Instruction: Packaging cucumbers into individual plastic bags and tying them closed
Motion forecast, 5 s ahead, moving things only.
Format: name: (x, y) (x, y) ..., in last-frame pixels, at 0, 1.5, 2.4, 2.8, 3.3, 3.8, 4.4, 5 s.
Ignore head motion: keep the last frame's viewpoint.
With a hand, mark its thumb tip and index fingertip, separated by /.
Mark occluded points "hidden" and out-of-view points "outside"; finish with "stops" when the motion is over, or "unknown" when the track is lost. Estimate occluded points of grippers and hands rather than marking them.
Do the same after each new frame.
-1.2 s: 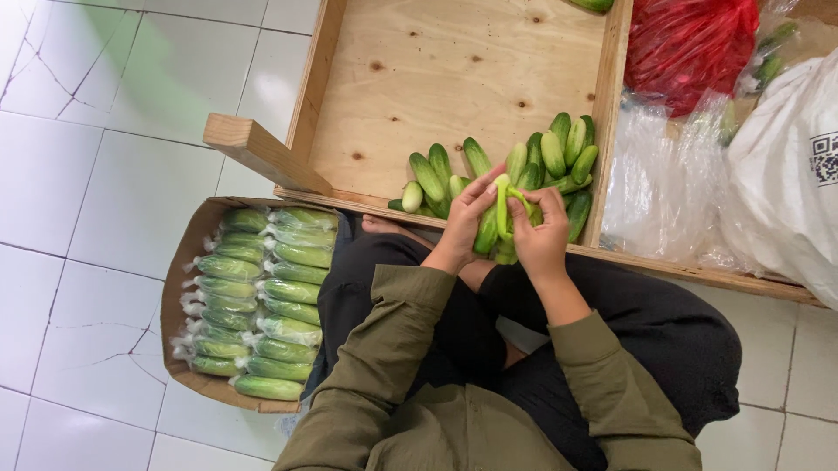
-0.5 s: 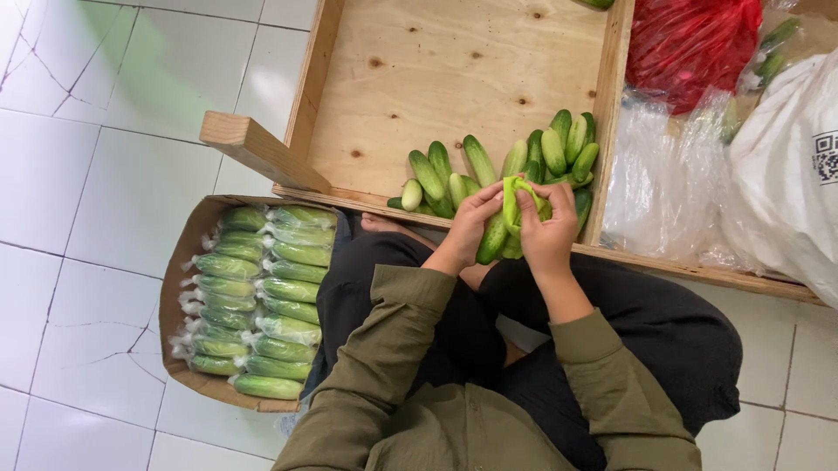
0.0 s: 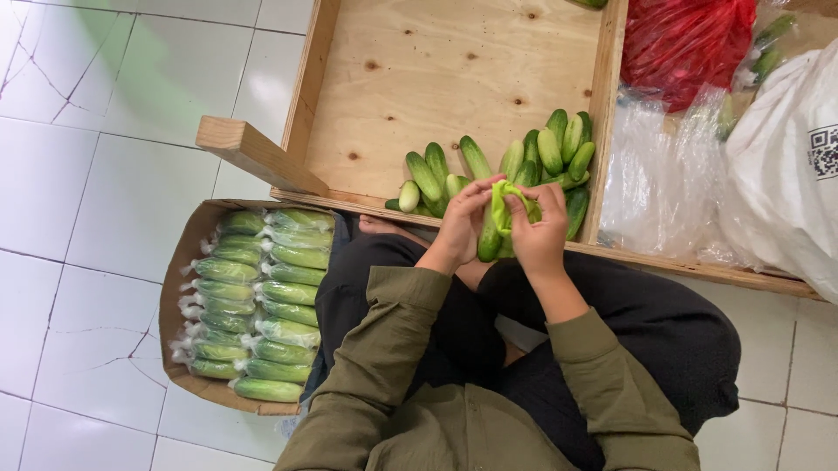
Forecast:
green cucumber with pale tip: (494, 222) (502, 221) (489, 220) (464, 198) (468, 204) (473, 209) (488, 222) (494, 227)
lime green cloth: (507, 209) (519, 213) (500, 212) (471, 234) (478, 233) (475, 230) (502, 210) (509, 207)
left hand: (489, 194)/(501, 176) (510, 202)/(510, 188) (495, 188)/(498, 171) (447, 165)/(453, 148) (454, 169)/(452, 158) (465, 171)/(469, 164) (487, 186)/(496, 177) (502, 196)/(507, 189)
right hand: (508, 194)/(519, 193) (527, 186)/(530, 191) (505, 198)/(512, 198) (467, 229)/(476, 220) (476, 223)/(487, 214) (474, 219)/(484, 214) (505, 196)/(513, 199) (513, 194)/(522, 197)

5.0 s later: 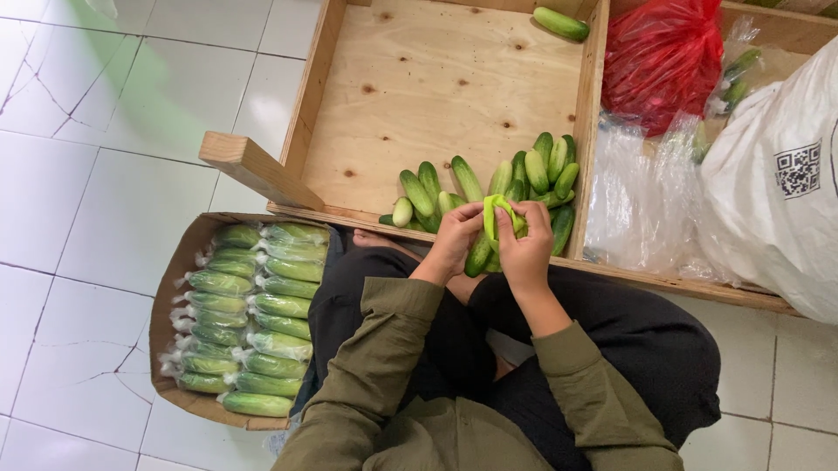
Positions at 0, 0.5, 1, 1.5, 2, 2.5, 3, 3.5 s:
green cucumber with pale tip: (484, 239) (483, 236) (471, 232) (482, 239) (478, 238) (479, 241) (471, 230) (465, 223)
lime green cloth: (498, 218) (493, 225) (481, 233) (497, 221) (490, 224) (487, 227) (475, 237) (473, 241)
left hand: (492, 210)/(496, 203) (485, 202)/(490, 193) (477, 198)/(479, 188) (489, 207)/(494, 202) (478, 206)/(485, 198) (478, 206)/(483, 194) (467, 200)/(472, 186) (453, 192)/(457, 183)
right hand: (501, 207)/(510, 209) (494, 210)/(504, 211) (480, 222)/(489, 223) (500, 209)/(508, 211) (490, 216)/(499, 215) (485, 218)/(496, 216) (474, 227)/(485, 225) (470, 236)/(479, 233)

